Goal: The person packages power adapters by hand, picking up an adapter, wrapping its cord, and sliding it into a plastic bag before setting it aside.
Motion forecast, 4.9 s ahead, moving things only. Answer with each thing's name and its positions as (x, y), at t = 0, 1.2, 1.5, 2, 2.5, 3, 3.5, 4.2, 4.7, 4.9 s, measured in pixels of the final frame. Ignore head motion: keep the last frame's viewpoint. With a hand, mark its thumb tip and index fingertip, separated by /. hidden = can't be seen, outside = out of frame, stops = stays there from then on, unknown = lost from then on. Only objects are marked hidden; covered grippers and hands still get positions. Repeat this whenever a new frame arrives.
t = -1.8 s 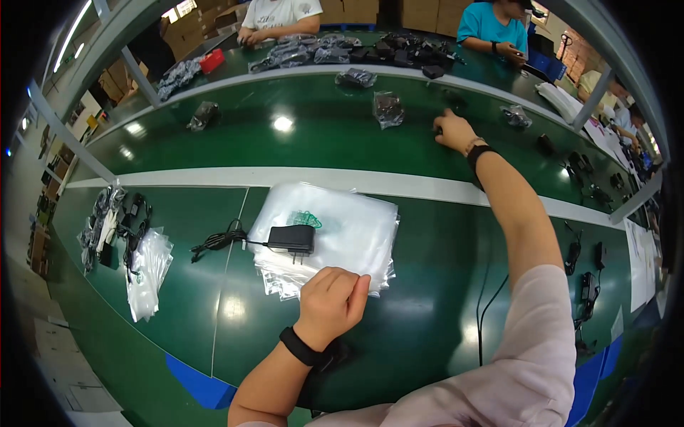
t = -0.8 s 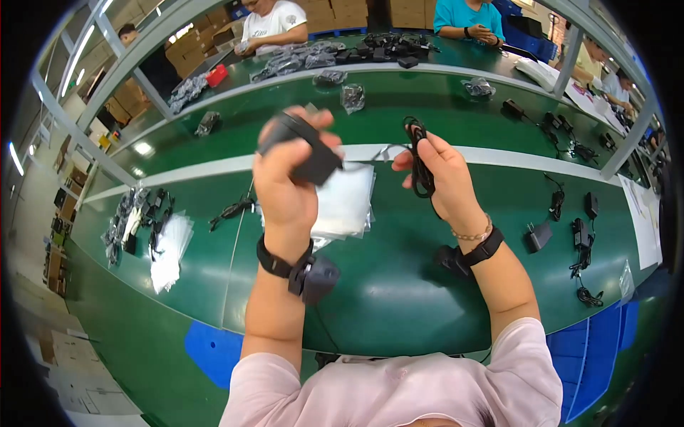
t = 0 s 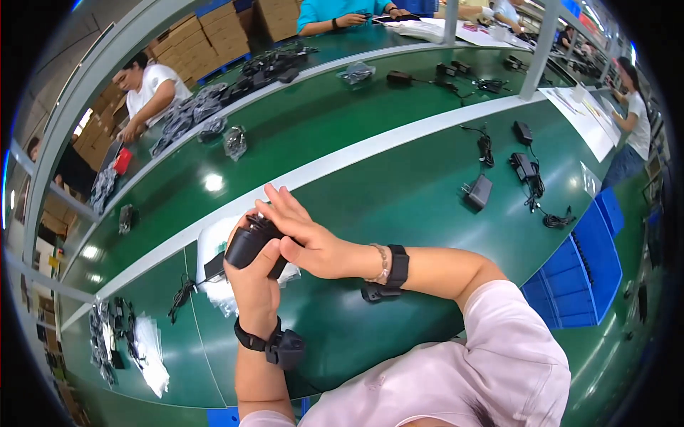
black power adapter with cord: (254, 246) (251, 238) (258, 231) (266, 228) (309, 136) (303, 137) (303, 189) (353, 228) (346, 259) (353, 248)
clear plastic bag: hidden hidden hidden hidden (261, 231) (260, 245) (283, 226) (343, 268) (288, 259) (280, 258)
left hand: (268, 239)/(251, 216) (269, 232)/(251, 215) (254, 215)/(255, 192) (256, 225)/(269, 211) (278, 237)/(256, 237) (246, 239)/(236, 253) (322, 238)/(298, 250) (335, 235)/(332, 245) (336, 234)/(334, 239) (342, 240)/(337, 241)
right hand: (274, 242)/(261, 202) (281, 241)/(265, 221) (280, 245)/(266, 199) (285, 227)/(273, 204) (325, 142)/(317, 136) (319, 145)/(312, 131) (327, 179)/(317, 188) (366, 230)/(359, 221) (357, 269)/(347, 246) (350, 265)/(347, 247)

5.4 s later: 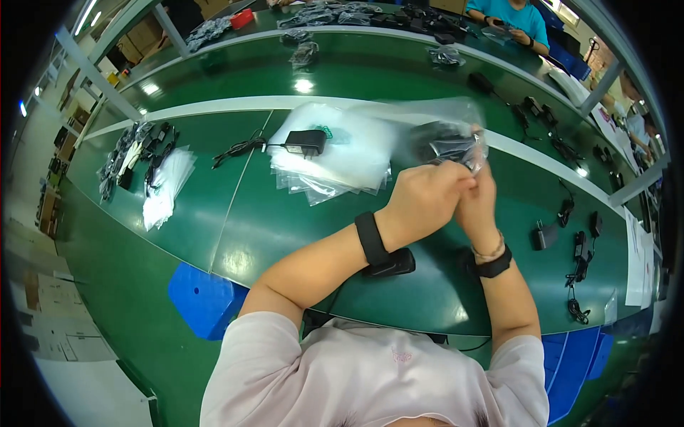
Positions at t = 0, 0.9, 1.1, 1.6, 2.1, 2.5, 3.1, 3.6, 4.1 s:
black power adapter with cord: (440, 143) (407, 119) (418, 119) (397, 135) (368, 140) (357, 130) (399, 149) (410, 149) (396, 155)
clear plastic bag: (430, 130) (412, 123) (422, 127) (407, 140) (393, 149) (385, 124) (408, 137) (412, 136) (398, 145)
left hand: (470, 185)/(465, 179) (406, 122)/(403, 121) (422, 144)/(410, 129) (403, 143)/(400, 129) (388, 147)/(389, 137) (370, 132)/(368, 121) (387, 140)/(381, 121) (391, 147)/(387, 151) (383, 140)/(381, 136)
right hand: (455, 159)/(451, 142) (415, 139)/(415, 116) (427, 134)/(431, 114) (401, 154)/(406, 137) (403, 164)/(401, 131) (415, 142)/(398, 127) (427, 137)/(423, 130) (474, 115)/(462, 101) (423, 135)/(408, 126)

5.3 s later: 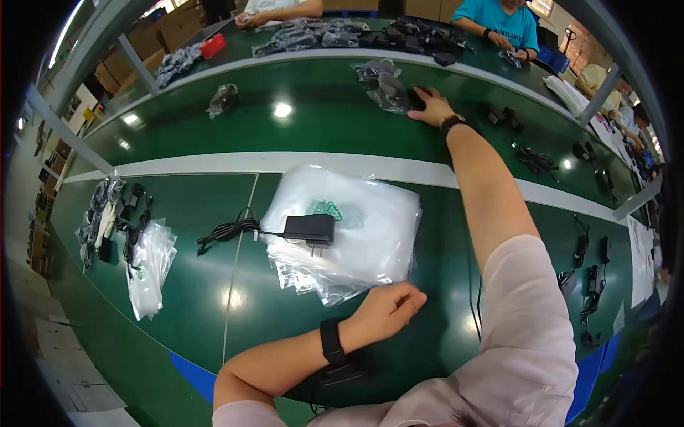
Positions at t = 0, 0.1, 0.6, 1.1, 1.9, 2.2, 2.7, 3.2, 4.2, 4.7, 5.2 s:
black power adapter with cord: (417, 98) (448, 109) (490, 254) (491, 277) (514, 269) (500, 287) (509, 266) (594, 213) (529, 253) (525, 265) (515, 265)
clear plastic bag: hidden hidden hidden hidden hidden hidden hidden (401, 213) (436, 236) (457, 249) (458, 266)
left hand: (424, 299)/(420, 304) (428, 299)/(425, 304) (465, 188)/(472, 164) (468, 225)/(462, 190) (496, 243)/(467, 204) (501, 275)/(487, 235) (504, 244)/(477, 211) (418, 241)/(402, 228) (480, 273)/(447, 269) (486, 291)/(460, 284) (466, 272)/(449, 269)
right hand: (414, 109)/(417, 87) (445, 113)/(445, 92) (456, 296)/(484, 229) (515, 231)/(520, 166) (511, 263)/(545, 200) (479, 232)/(455, 232) (508, 247)/(489, 216) (592, 225)/(589, 181) (524, 228)/(507, 223) (529, 247)/(512, 244) (508, 254)/(499, 241)

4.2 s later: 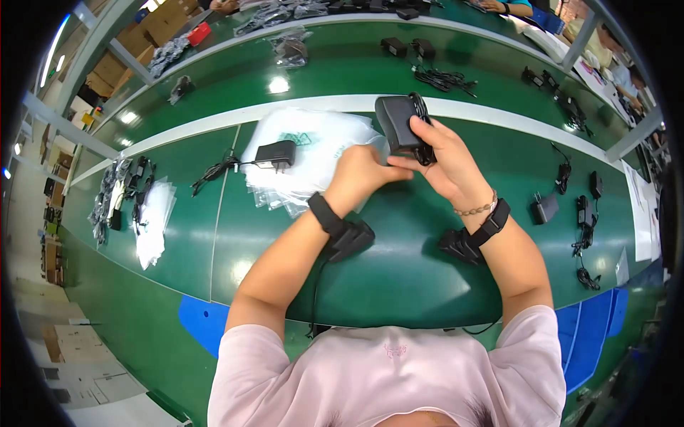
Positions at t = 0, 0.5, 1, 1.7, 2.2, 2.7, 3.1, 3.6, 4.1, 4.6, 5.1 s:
black power adapter with cord: (401, 125) (423, 148) (416, 152) (404, 157) (335, 113) (317, 97) (310, 116) (305, 132) (294, 134) (285, 132) (321, 157)
clear plastic bag: (347, 141) (378, 155) (384, 171) (351, 121) (308, 93) (292, 78) (301, 108) (328, 136) (316, 141) (303, 115) (319, 145)
left hand: (407, 177)/(372, 174) (421, 198)/(392, 190) (396, 180)/(382, 180) (396, 152)/(388, 152) (398, 142)/(393, 136) (393, 138)/(380, 135) (265, 85)/(278, 86) (319, 139)/(320, 128) (319, 145)/(322, 134) (303, 136)/(299, 121) (313, 146)/(316, 136)
right hand: (419, 118)/(406, 119) (442, 142)/(428, 143) (426, 153)/(421, 146) (384, 167)/(385, 141) (354, 130)/(359, 77) (330, 112)/(326, 78) (314, 132)/(315, 98) (329, 137)/(329, 108) (319, 146)/(317, 102) (325, 125)/(316, 110) (331, 133)/(324, 137)

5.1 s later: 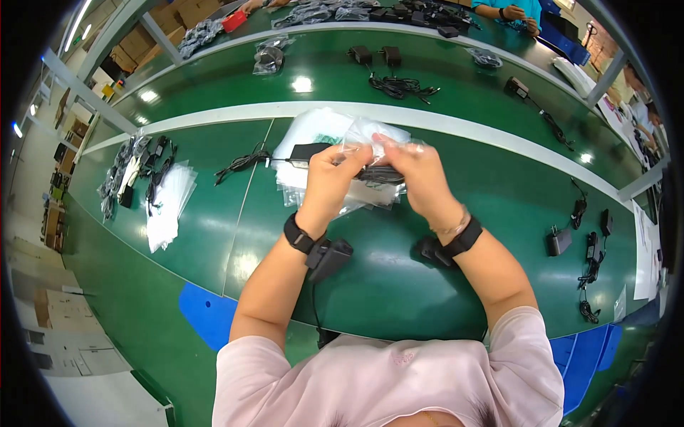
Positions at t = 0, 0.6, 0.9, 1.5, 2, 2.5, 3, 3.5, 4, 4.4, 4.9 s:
black power adapter with cord: (374, 169) (370, 155) (414, 37) (401, 55) stops
clear plastic bag: (374, 156) (370, 149) (412, 37) (401, 55) stops
black power adapter with cord: (391, 57) (391, 57) (391, 57) (337, 50) (477, 84) (558, 149) (421, 133) (444, 151) (424, 161) (414, 163) (406, 141)
black power adapter with cord: (360, 54) (360, 54) (360, 54) (360, 54) (468, 91) (550, 180) stops
left hand: (367, 156)/(369, 146) (352, 137)/(354, 132) (347, 175)/(354, 183) (382, 215)/(379, 217) (375, 213)/(373, 216) (422, 221)/(423, 222) (419, 113)/(410, 100) (437, 146)/(416, 128) (441, 179)/(415, 145) (441, 181)/(415, 141) (429, 153)/(402, 128)
right hand: (388, 146)/(378, 148) (382, 134)/(368, 124) (426, 45)/(417, 34) (354, 69)/(359, 56) (523, 87)/(515, 85) (576, 146)/(577, 138) (467, 187)/(449, 163) (465, 142)/(459, 109) (453, 161)/(460, 102) (438, 147)/(424, 142) (430, 157)/(416, 142)

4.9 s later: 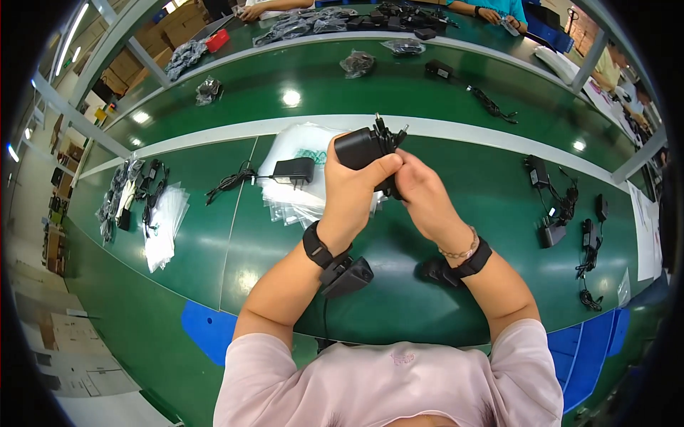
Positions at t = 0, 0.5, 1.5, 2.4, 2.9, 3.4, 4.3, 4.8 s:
black power adapter with cord: (363, 152) (454, 100) (436, 166) (434, 181) (406, 187) (395, 143) (352, 158) (337, 164)
clear plastic bag: hidden (355, 150) (396, 176) (386, 158) (365, 154) (378, 146) (367, 165) (357, 174)
left hand: (400, 159)/(374, 137) (365, 170)/(347, 152) (444, 211)/(425, 200) (428, 181)/(419, 181) (410, 164)/(402, 168) (429, 181)/(416, 182) (359, 164)/(347, 130) (356, 174)/(356, 161)
right hand: (402, 162)/(388, 149) (463, 114)/(459, 103) (455, 163)/(440, 165) (416, 194)/(418, 175) (408, 200)/(405, 179) (417, 157)/(407, 146) (379, 169)/(367, 145) (360, 185)/(360, 152)

